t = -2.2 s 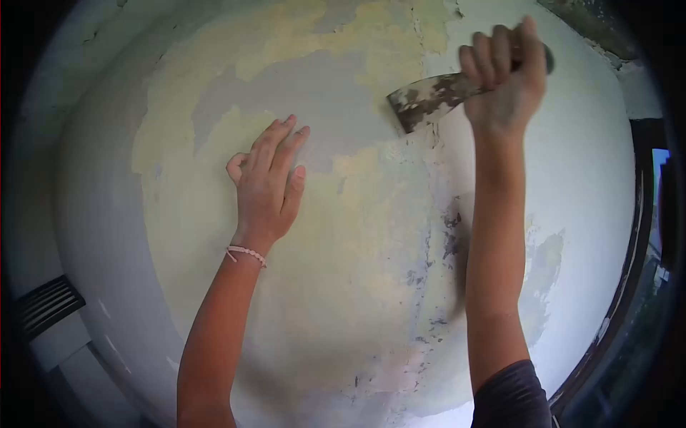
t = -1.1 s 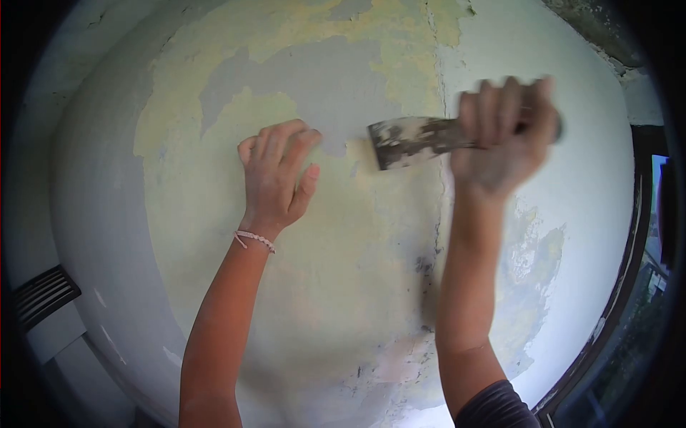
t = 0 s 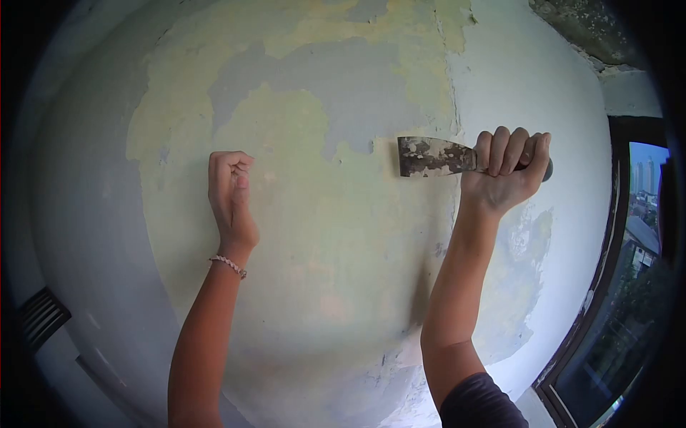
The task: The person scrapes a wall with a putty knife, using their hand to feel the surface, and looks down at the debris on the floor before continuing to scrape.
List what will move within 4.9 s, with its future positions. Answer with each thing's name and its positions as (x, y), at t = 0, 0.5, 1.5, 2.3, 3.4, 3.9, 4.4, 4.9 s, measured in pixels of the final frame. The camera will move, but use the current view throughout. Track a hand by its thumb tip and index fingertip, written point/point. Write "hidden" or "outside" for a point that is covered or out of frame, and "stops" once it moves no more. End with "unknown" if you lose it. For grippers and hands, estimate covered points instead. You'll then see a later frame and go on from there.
paint-flecked putty knife with dark handle: (463, 158) (472, 162) (429, 169) (432, 147) (424, 146) (440, 139) (435, 137) (406, 135)
left hand: (242, 173)/(249, 162) (246, 172)/(251, 168) (255, 172)/(256, 170) (253, 170)/(256, 173) (257, 174)/(249, 184) stops
right hand: (549, 134)/(525, 166) (556, 133)/(533, 165) (506, 115)/(491, 152) (506, 104)/(488, 136) (494, 87)/(479, 127) (513, 95)/(497, 126) (519, 90)/(498, 135) (476, 66)/(461, 111)

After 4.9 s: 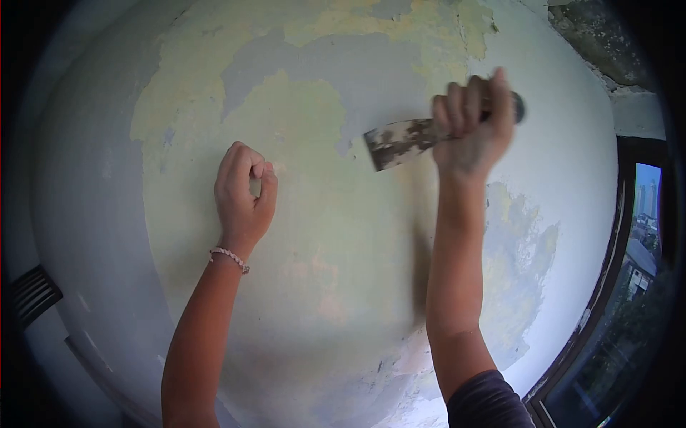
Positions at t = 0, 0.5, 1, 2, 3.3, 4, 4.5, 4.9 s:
paint-flecked putty knife with dark handle: (429, 133) (449, 121) (470, 122) (446, 119) (456, 117) (444, 120) (449, 118) (413, 131)
right hand: (504, 70)/(486, 113) (514, 60)/(504, 93) (546, 76)/(530, 110) (509, 48)/(501, 93) (526, 48)/(517, 92) (498, 50)/(496, 91) (500, 59)/(495, 94) (458, 51)/(461, 92)

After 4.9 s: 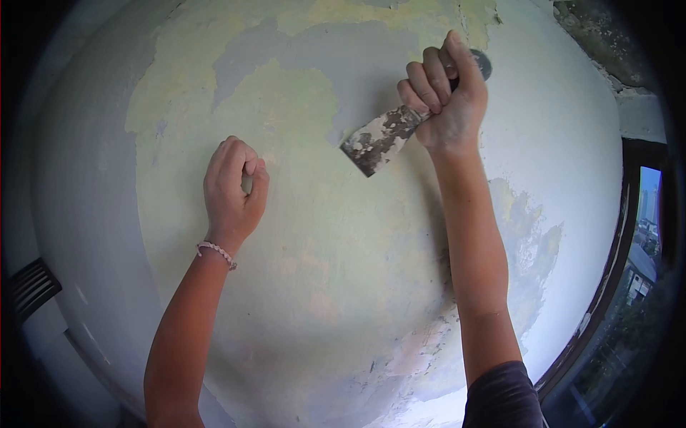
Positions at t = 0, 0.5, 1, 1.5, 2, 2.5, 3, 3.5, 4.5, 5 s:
paint-flecked putty knife with dark handle: (406, 120) (420, 90) (409, 126) (438, 151) (375, 143) (426, 166) (461, 176) (441, 153) (359, 127) (446, 168)
left hand: (255, 164)/(247, 170) (254, 163)/(244, 170) (241, 160)/(231, 167) (242, 156)/(232, 164) (184, 190)/(186, 200) (127, 249)/(126, 256) (135, 271)/(133, 271) (136, 275)/(135, 276) (232, 173)/(228, 179) (333, 118)/(308, 125)
right hand: (455, 35)/(458, 78) (486, 17)/(483, 65) (486, 49)/(475, 101) (546, 134)/(509, 170) (490, 130)/(443, 163) (526, 181)/(493, 191) (534, 167)/(502, 184) (527, 136)/(502, 162) (459, 91)/(431, 122) (542, 134)/(513, 168)

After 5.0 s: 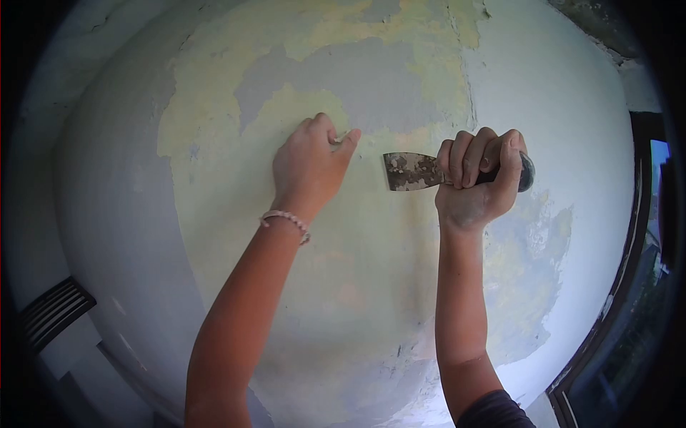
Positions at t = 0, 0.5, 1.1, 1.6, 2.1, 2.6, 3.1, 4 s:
paint-flecked putty knife with dark handle: (435, 171) (384, 102) (390, 101) (374, 119) (394, 106) (386, 117) (374, 135) (443, 147)
left hand: (346, 134)/(325, 141) (287, 160)/(284, 174) (264, 184)/(263, 189) (239, 178)/(245, 184) (245, 177)/(247, 184) (246, 176)/(249, 183) (248, 177)/(250, 184) (277, 167)/(250, 132)
right hand: (515, 133)/(493, 165) (421, 10)/(412, 58) (445, 13)/(428, 56) (413, 32)/(400, 71) (459, 17)/(435, 58) (454, 28)/(429, 69) (421, 42)/(408, 87) (521, 85)/(503, 119)

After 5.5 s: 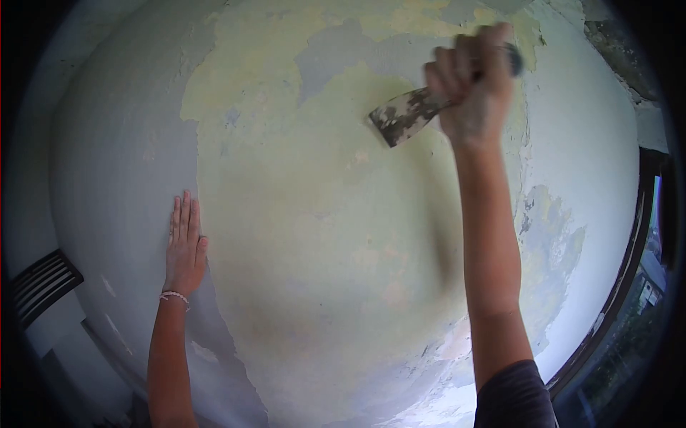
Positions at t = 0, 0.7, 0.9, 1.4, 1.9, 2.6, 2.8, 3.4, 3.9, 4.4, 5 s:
paint-flecked putty knife with dark handle: (429, 101) (378, 380) (418, 395) (501, 425) (524, 425) (532, 316) (497, 223) (465, 212) (460, 200) (452, 187) (450, 195)
left hand: (201, 235)/(195, 200) (316, 180)/(295, 134) (431, 184)/(423, 129) (444, 191)/(439, 143) (469, 191)/(459, 140) (438, 201)/(445, 150) (413, 207)/(425, 160) (408, 210)/(421, 166) (402, 209)/(412, 166) (404, 223)/(396, 202) (440, 178)/(453, 203)
right hand: (506, 28)/(480, 73) (351, 384)/(367, 382) (419, 376)/(415, 391) (520, 388)/(515, 403) (537, 414)/(529, 421) (534, 356)/(539, 361) (507, 274)/(504, 258) (457, 264)/(469, 215) (453, 257)/(463, 209) (447, 252)/(455, 199) (442, 253)/(448, 205)

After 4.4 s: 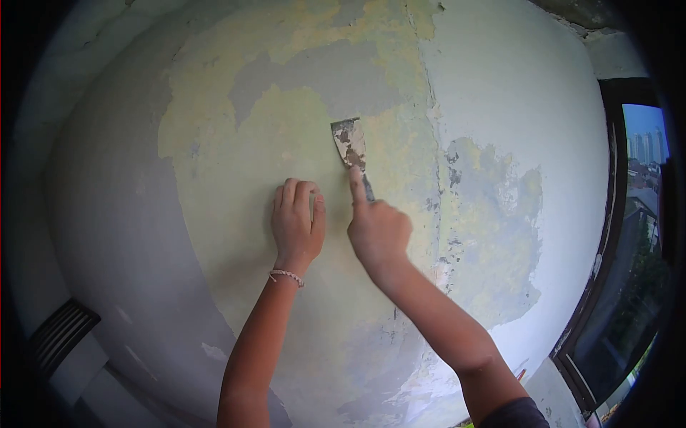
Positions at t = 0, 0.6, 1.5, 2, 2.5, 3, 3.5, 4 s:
paint-flecked putty knife with dark handle: (355, 160) (354, 167) (362, 170) (360, 156) (366, 178) (390, 295) (358, 146) (355, 120)
left hand: (320, 196)/(316, 183) (344, 157)/(360, 173) (348, 158)/(370, 177) (347, 150)/(368, 167) (350, 170)/(372, 186) (388, 301)/(404, 306) (349, 138)/(363, 156) (350, 108)/(365, 129)
right hand: (366, 213)/(359, 169) (357, 214)/(352, 175) (367, 218)/(369, 199) (367, 212)/(366, 187) (373, 231)/(374, 201) (401, 331)/(402, 299) (358, 182)/(361, 150) (358, 155)/(360, 126)

